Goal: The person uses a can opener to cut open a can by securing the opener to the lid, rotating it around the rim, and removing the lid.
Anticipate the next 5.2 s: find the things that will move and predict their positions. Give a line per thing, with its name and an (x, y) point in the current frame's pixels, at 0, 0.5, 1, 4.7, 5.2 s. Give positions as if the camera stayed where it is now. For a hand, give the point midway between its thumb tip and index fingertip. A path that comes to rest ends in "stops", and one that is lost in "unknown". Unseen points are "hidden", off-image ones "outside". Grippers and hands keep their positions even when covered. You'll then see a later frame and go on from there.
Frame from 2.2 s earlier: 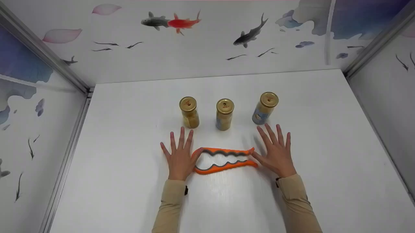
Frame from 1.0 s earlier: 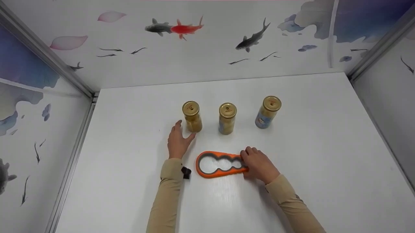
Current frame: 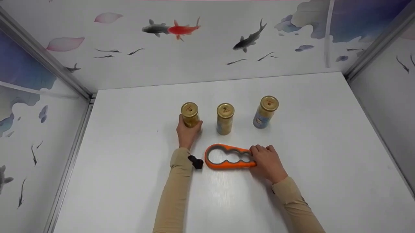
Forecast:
orange jar opener: (233, 157) (241, 149) (244, 144) (234, 149) (247, 141)
glass jar of yellow fruit: (191, 120) (191, 125) (195, 134) hidden (219, 157)
gold jar lid: (189, 109) (190, 116) (195, 126) (237, 148) (249, 140)
left hand: (199, 118) (199, 123) (203, 131) unknown
right hand: (255, 159) (262, 154) (267, 150) (255, 141) (268, 139)

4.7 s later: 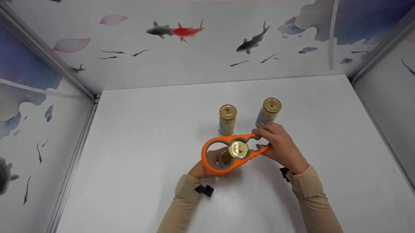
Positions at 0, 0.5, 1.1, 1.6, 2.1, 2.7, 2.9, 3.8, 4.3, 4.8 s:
orange jar opener: (236, 151) (249, 143) (254, 147) (253, 153) (251, 157) (250, 158) (250, 159) (249, 162) stops
glass jar of yellow fruit: hidden (221, 158) (208, 148) (200, 140) (193, 132) (189, 125) stops
gold jar lid: (239, 150) (251, 141) (256, 147) (255, 153) (253, 156) (252, 158) (252, 159) (250, 162) stops
right hand: (257, 142) (270, 141) (275, 149) (272, 155) (272, 158) (271, 159) (271, 160) (269, 163) (267, 165) (265, 162)

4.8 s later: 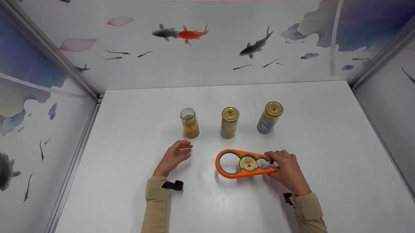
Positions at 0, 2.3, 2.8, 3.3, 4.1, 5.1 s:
orange jar opener: (247, 164) (226, 160) (229, 161) (239, 157) (245, 156) (246, 158)
gold jar lid: (248, 164) (228, 160) (224, 159) (220, 158) (209, 155) (190, 151)
right hand: (266, 165) (244, 160) (246, 161) (258, 160) (264, 161) (264, 164)

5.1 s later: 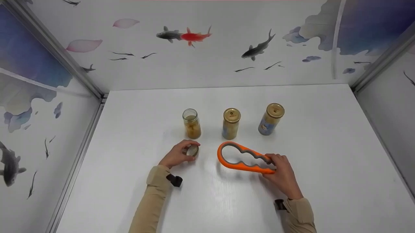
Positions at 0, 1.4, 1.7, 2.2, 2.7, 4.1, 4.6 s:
orange jar opener: (246, 159) (247, 160) (249, 159) (254, 156) (260, 152) (267, 157) (271, 155)
left hand: (201, 153) (200, 151) (202, 148) (208, 144) (215, 138) (236, 127) (236, 129)
right hand: (265, 165) (266, 166) (267, 165) (272, 163) (279, 160) (287, 166) (290, 165)

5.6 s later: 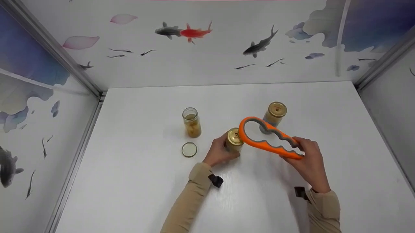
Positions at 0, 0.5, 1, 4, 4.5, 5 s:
orange jar opener: (270, 138) (255, 139) (247, 143) (259, 146) (264, 143) (267, 142)
glass jar of pale fruit: (234, 144) (239, 151) hidden (237, 157) (231, 152) (230, 148)
gold jar lid: (236, 136) (243, 141) (247, 144) (261, 146) (265, 145) (268, 144)
left hand: (241, 144) (245, 152) unknown
right hand: (288, 149) (275, 146) (269, 147) (281, 147) (285, 151) (288, 153)

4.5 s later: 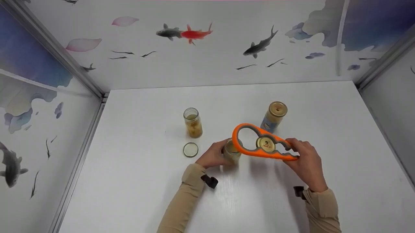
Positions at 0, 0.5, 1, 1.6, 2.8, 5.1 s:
orange jar opener: (265, 143) (268, 142) (269, 144) (267, 145) (262, 150) (236, 155)
glass jar of pale fruit: (231, 152) (231, 148) (226, 138) (226, 132) (226, 124) (226, 124)
gold jar lid: (266, 144) (269, 143) (269, 144) (269, 146) (263, 150) (237, 155)
left hand: (238, 155) (239, 151) (233, 141) (231, 135) (230, 126) (236, 147)
right hand: (286, 151) (289, 153) (289, 155) (288, 156) (284, 160) (256, 159)

